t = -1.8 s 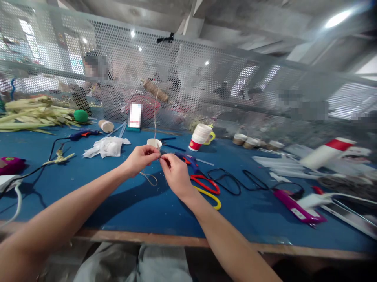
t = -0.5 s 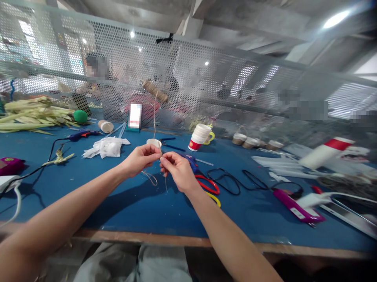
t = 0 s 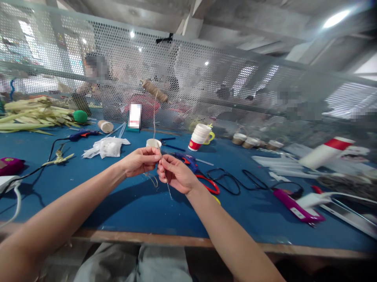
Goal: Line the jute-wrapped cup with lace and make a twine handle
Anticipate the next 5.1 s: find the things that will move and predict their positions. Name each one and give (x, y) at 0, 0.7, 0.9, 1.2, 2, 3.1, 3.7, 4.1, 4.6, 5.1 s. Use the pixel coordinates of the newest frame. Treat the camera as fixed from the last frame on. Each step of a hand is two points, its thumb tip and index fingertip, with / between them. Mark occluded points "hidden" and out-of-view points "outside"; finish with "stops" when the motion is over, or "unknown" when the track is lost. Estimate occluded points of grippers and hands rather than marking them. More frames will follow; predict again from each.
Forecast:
thin wire handle partly wrapped in twine: (165, 172) (163, 169) (164, 168) (164, 168) (163, 163) (163, 168) (164, 168) (163, 162) (166, 167) (163, 162)

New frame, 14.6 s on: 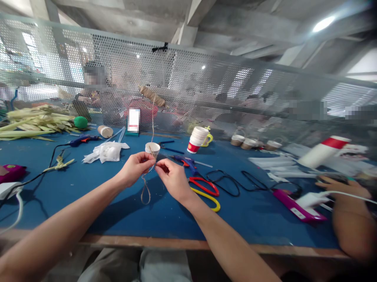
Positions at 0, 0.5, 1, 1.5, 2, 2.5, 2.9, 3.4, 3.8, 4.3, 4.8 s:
thin wire handle partly wrapped in twine: (157, 167) (159, 170) (159, 170) (159, 171) (158, 167) (160, 170) (157, 171) (160, 181) stops
jute twine strand: (145, 183) (146, 184) (146, 184) (146, 185) (145, 181) (147, 183) (142, 183) (141, 194) (141, 195) (139, 190) (139, 191)
left hand: (159, 161)/(153, 162) (158, 160)/(154, 162) (158, 160)/(154, 162) (158, 161)/(154, 162) (159, 160)/(154, 162) (159, 160)/(154, 162) (161, 165)/(155, 167) (165, 174)/(160, 177) stops
right hand: (156, 167)/(155, 169) (156, 167)/(158, 167) (155, 167)/(156, 168) (157, 167)/(158, 170) (154, 166)/(157, 168) (156, 164)/(158, 166) (157, 164)/(158, 168) (158, 164)/(163, 170) stops

